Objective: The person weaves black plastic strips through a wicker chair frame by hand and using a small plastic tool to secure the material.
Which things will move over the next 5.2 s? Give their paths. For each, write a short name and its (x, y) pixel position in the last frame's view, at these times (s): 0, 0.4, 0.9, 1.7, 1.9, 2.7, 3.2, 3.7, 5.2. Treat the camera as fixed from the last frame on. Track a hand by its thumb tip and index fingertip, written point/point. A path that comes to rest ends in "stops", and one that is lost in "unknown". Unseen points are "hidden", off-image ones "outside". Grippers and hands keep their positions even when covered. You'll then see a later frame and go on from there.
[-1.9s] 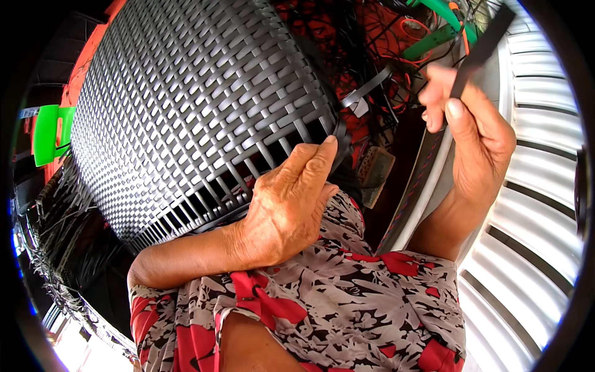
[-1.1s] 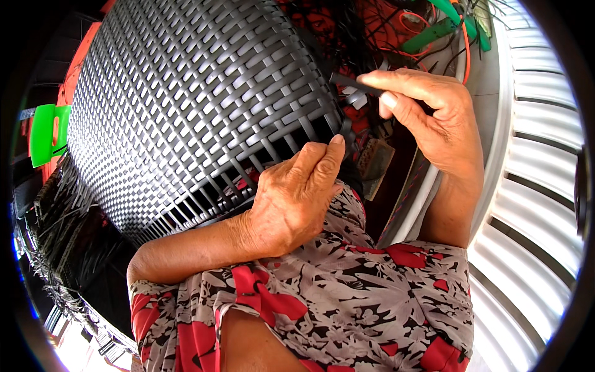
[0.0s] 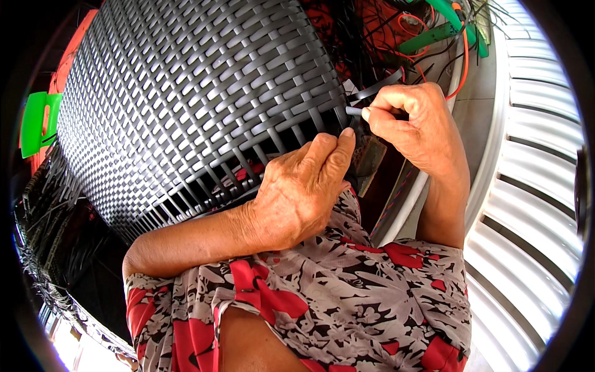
black plastic weaving strip: (358, 112) (349, 104) (344, 100) (351, 93) (354, 95) (354, 100) (337, 111) (315, 109) (293, 128)
bundle of black plastic strips: (355, 139) (332, 146) (332, 146) (332, 146) (332, 146) (338, 176) (334, 177) (333, 166) (317, 171)
left hand: (335, 186)/(350, 131) (323, 148)/(326, 120) (323, 116)/(327, 106) (300, 131)/(303, 119) (309, 148)/(303, 118) (328, 187)/(341, 111) (325, 177)/(349, 110) (301, 174)/(306, 132) (297, 178)/(290, 134)
right hand: (373, 112)/(396, 124) (351, 102)/(368, 106) (341, 101)/(352, 99) (353, 92)/(352, 88) (355, 93)/(353, 89) (357, 97)/(361, 92) (343, 107)/(343, 105) (328, 110)/(338, 114) (299, 133)/(308, 128)

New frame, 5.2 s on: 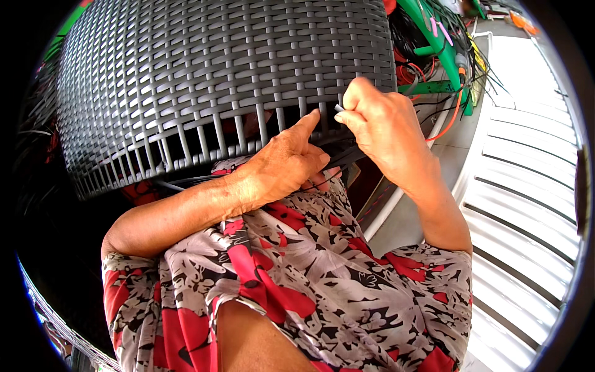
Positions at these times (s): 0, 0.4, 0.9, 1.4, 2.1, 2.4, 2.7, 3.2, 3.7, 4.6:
black plastic weaving strip: (339, 109) (331, 113) (310, 120) (295, 118) (283, 128) (256, 137) (261, 120) (245, 134) (264, 108) (259, 123)
bundle of black plastic strips: (339, 156) (327, 156) (303, 161) (298, 171) (294, 188) (283, 176) (278, 172) (257, 164) stops
left hand: (327, 154)/(315, 119) (323, 139)/(327, 119) (279, 137)/(283, 116) (292, 141)/(302, 119) (282, 176)/(290, 126) (239, 147)/(241, 126) (253, 156)/(259, 129) (228, 157)/(245, 136) (216, 144)/(225, 131) (238, 134)/(236, 127)
right hand: (343, 115)/(354, 113) (343, 112)/(337, 109) (321, 116)/(322, 116) (306, 122)/(311, 119) (297, 130)/(299, 127) (264, 134)/(265, 128) (276, 124)/(275, 115) (254, 129)/(247, 123) (273, 111)/(265, 97) (275, 118)/(273, 120)

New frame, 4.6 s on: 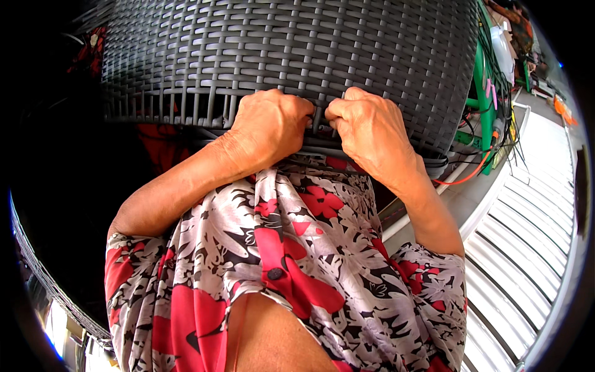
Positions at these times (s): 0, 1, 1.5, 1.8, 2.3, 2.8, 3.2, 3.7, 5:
black plastic weaving strip: (326, 117) (295, 110) (264, 104) (260, 97) (249, 101) (263, 99) (269, 102) (265, 94) (219, 83)
bundle of black plastic strips: (321, 152) (303, 149) (286, 139) stops
left hand: (303, 119)/(302, 112) (283, 116)/(287, 108) (232, 117)/(236, 100) (236, 113)/(242, 103) (247, 114)/(230, 106) (230, 123)/(243, 125) (232, 114)/(248, 87) (239, 117)/(252, 81) (200, 99)/(204, 83)
right hand: (344, 119)/(341, 120) (309, 107)/(312, 110) (276, 119)/(272, 109) (276, 101)/(275, 97) (259, 106)/(263, 107) (274, 101)/(271, 96) (276, 102)/(274, 98) (275, 96)/(267, 87) (218, 77)/(219, 72)

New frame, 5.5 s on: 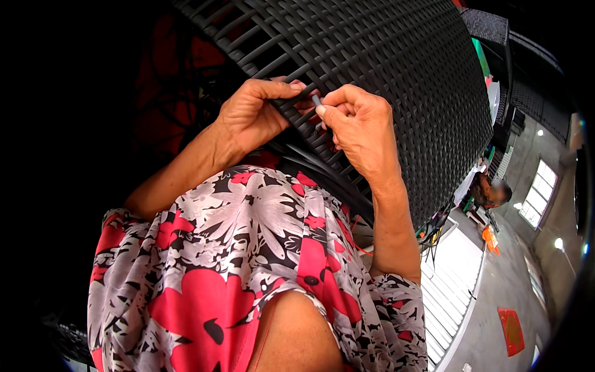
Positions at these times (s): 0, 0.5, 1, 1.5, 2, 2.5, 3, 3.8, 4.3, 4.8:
black plastic weaving strip: (317, 100) (320, 95) (306, 79) (312, 65) (288, 72) (282, 73) (287, 70) (264, 53) (299, 34) (274, 53)
left hand: (296, 86)/(303, 81) (287, 89)/(287, 73) (272, 74)/(282, 57) (269, 65)/(278, 59) (273, 71)/(274, 63) (270, 71)/(270, 61) (266, 74)/(263, 56) (252, 62)/(258, 48) (229, 37)/(255, 34) (242, 32)/(247, 33)
right hand: (321, 105)/(327, 109) (324, 100)/(327, 83) (314, 72)/(317, 71) (314, 65)/(311, 59) (299, 69)/(301, 70) (290, 73)/(293, 65) (295, 68)/(297, 55) (265, 60)/(272, 46) (296, 19)/(294, 22) (275, 49)/(284, 49)

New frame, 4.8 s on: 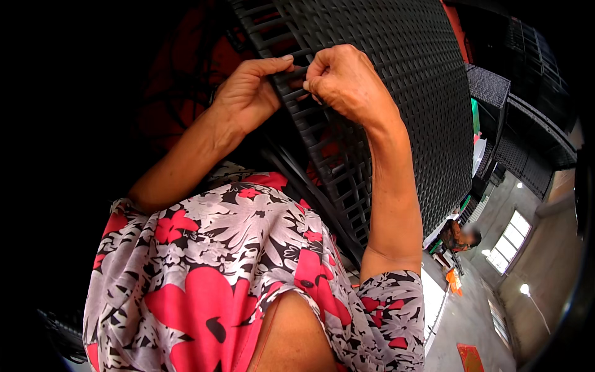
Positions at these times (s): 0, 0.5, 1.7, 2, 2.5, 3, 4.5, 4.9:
black plastic weaving strip: (308, 84) (297, 74) (298, 43) (303, 47) (288, 46) (290, 44) (271, 22) (270, 25)
left hand: (287, 56)/(289, 57) (287, 69)/(290, 64) (281, 52)/(286, 46) (279, 52)/(286, 44) (276, 44)/(279, 39) (272, 41)/(276, 36) (262, 30)/(259, 14) (259, 29)/(265, 8)
right hand: (310, 80)/(316, 82) (297, 75)/(307, 72) (305, 37)/(308, 39) (301, 30)/(300, 45) (294, 43)/(298, 50) (296, 43)/(299, 42) (274, 17)/(286, 10) (281, 8)/(290, 2)

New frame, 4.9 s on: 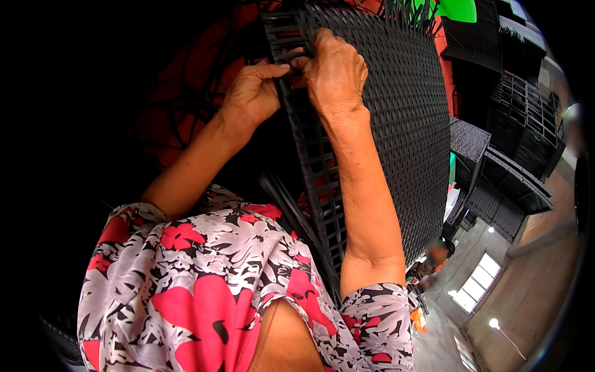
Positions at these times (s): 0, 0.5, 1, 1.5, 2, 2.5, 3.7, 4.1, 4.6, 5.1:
black plastic weaving strip: (294, 66) (297, 55) (329, 21) (308, 7) (300, 15) (299, 10) (296, 40) (296, 36) (299, 42) (299, 42)
left hand: (284, 67)/(293, 47) (282, 62)/(288, 45) (285, 27)/(301, 29) (295, 31)/(296, 27) (305, 39)/(308, 36) (311, 41)/(311, 33) (289, 33)/(294, 35) (293, 40)/(292, 36) (294, 41)/(291, 36) (297, 42)/(296, 32)
right hand: (307, 52)/(317, 48) (301, 50)/(302, 49) outside outside (322, 13)/(318, 15) outside (298, 33)/(301, 42) (302, 27)/(311, 28) (301, 39)/(313, 46) (300, 38)/(310, 43)

